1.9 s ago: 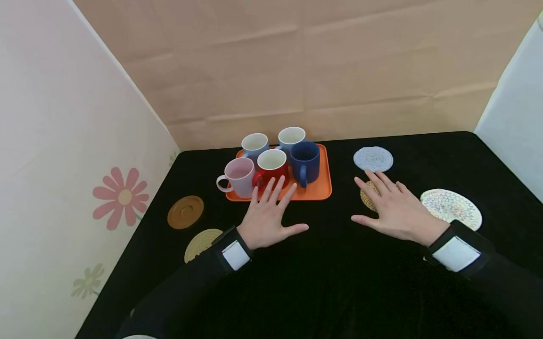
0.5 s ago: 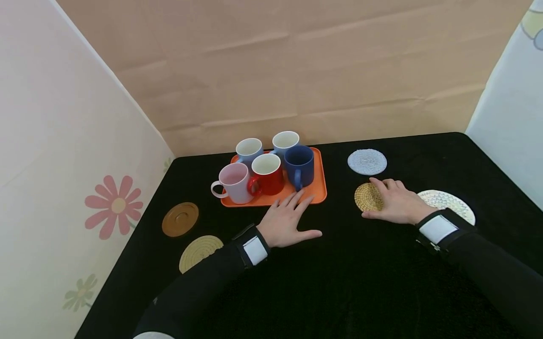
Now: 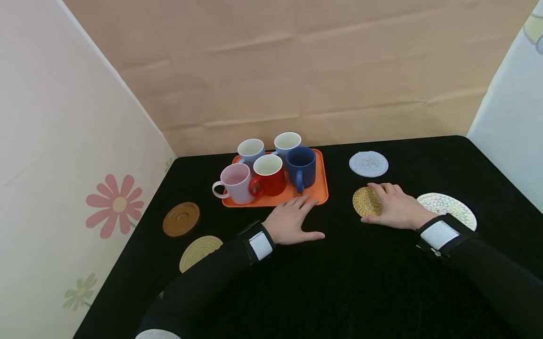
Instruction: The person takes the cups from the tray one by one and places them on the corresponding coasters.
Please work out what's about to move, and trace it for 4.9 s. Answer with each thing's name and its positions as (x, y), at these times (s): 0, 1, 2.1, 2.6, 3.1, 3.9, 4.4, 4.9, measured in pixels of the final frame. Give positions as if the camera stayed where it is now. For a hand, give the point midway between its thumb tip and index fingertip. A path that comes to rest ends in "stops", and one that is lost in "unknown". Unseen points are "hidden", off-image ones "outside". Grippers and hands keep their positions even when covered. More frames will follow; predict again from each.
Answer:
woven rattan coaster: (369, 202) (354, 216) (352, 222) (347, 228) (338, 234) (323, 234) (316, 234) (313, 235)
left hand: (326, 217) (343, 216) (348, 224) (343, 230) (333, 236) (318, 238) (312, 237) (308, 237)
right hand: (371, 202) (355, 218) (360, 227) (353, 233) (345, 237) (329, 238) (323, 239) (320, 239)

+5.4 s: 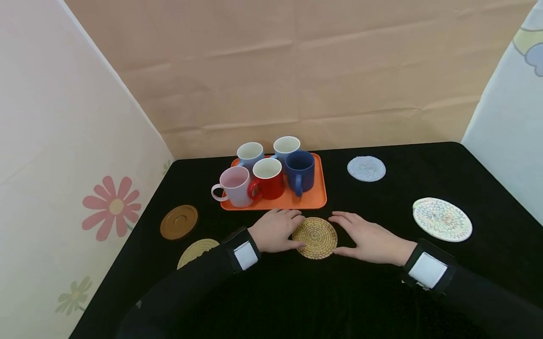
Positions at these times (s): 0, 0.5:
left hand: (312, 235) (344, 215)
right hand: (337, 237) (368, 196)

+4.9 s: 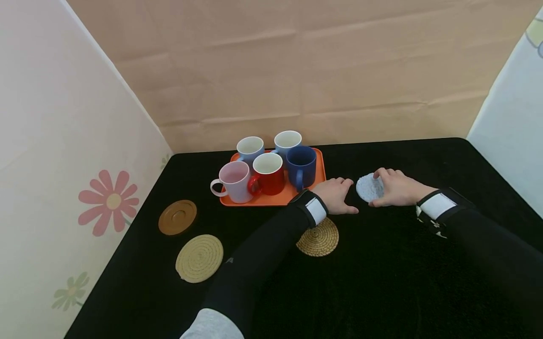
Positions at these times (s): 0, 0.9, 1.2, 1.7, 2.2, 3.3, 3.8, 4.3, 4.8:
light blue knitted coaster: (374, 187) (374, 205) (374, 209) (375, 217) (375, 225) (376, 233) stops
left hand: (362, 197) (366, 206) (369, 211) (369, 218) (368, 227) (366, 234) (365, 235) (351, 238) (301, 243)
right hand: (378, 191) (379, 210) (379, 214) (379, 223) (379, 232) (378, 241) (377, 240) (374, 240) (354, 241)

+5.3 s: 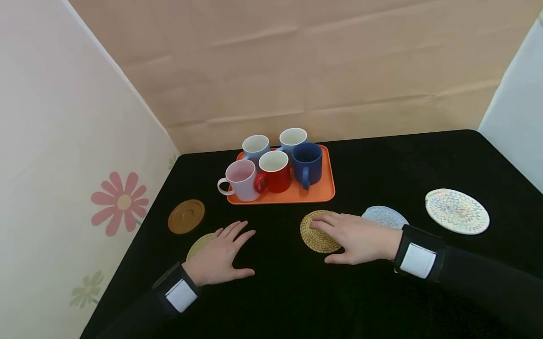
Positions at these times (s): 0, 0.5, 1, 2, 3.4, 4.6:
beige coiled rope coaster: (208, 254) (208, 254) (211, 256) (237, 247) (270, 235) (272, 233)
left hand: (256, 254) (226, 257) (225, 257) (249, 248) (282, 234) (285, 234)
right hand: (322, 246) (305, 248) (295, 251) (293, 251) (291, 233) (289, 235)

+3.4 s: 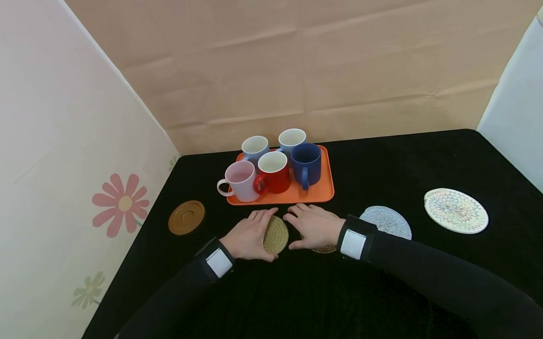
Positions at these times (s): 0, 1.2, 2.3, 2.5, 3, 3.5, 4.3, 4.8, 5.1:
left hand: (281, 234) (284, 234) (277, 226) (288, 219) (328, 214) (362, 217) (378, 216) (376, 217) (392, 220)
right hand: (290, 234) (288, 235) (314, 228) (330, 227) (382, 221) (441, 203) (448, 207) (448, 211) (448, 216)

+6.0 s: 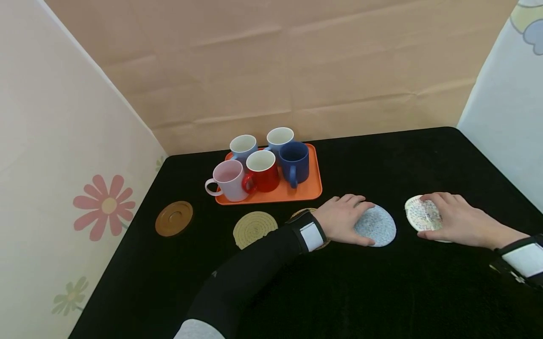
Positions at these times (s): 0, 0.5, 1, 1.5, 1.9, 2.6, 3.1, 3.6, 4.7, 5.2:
brown wooden coaster: (174, 218) (174, 218) (174, 218) (174, 218) (174, 218) (174, 218) (174, 218) (176, 216) (189, 221) (198, 227)
left hand: (381, 224) (379, 226) (368, 227) (361, 227) (329, 236) (256, 233) (206, 220) (188, 212) (201, 220) (210, 225)
right hand: (427, 218) (427, 219) (426, 218) (425, 218) (384, 219) (318, 241) (292, 248) (276, 234) (258, 237) (260, 238)

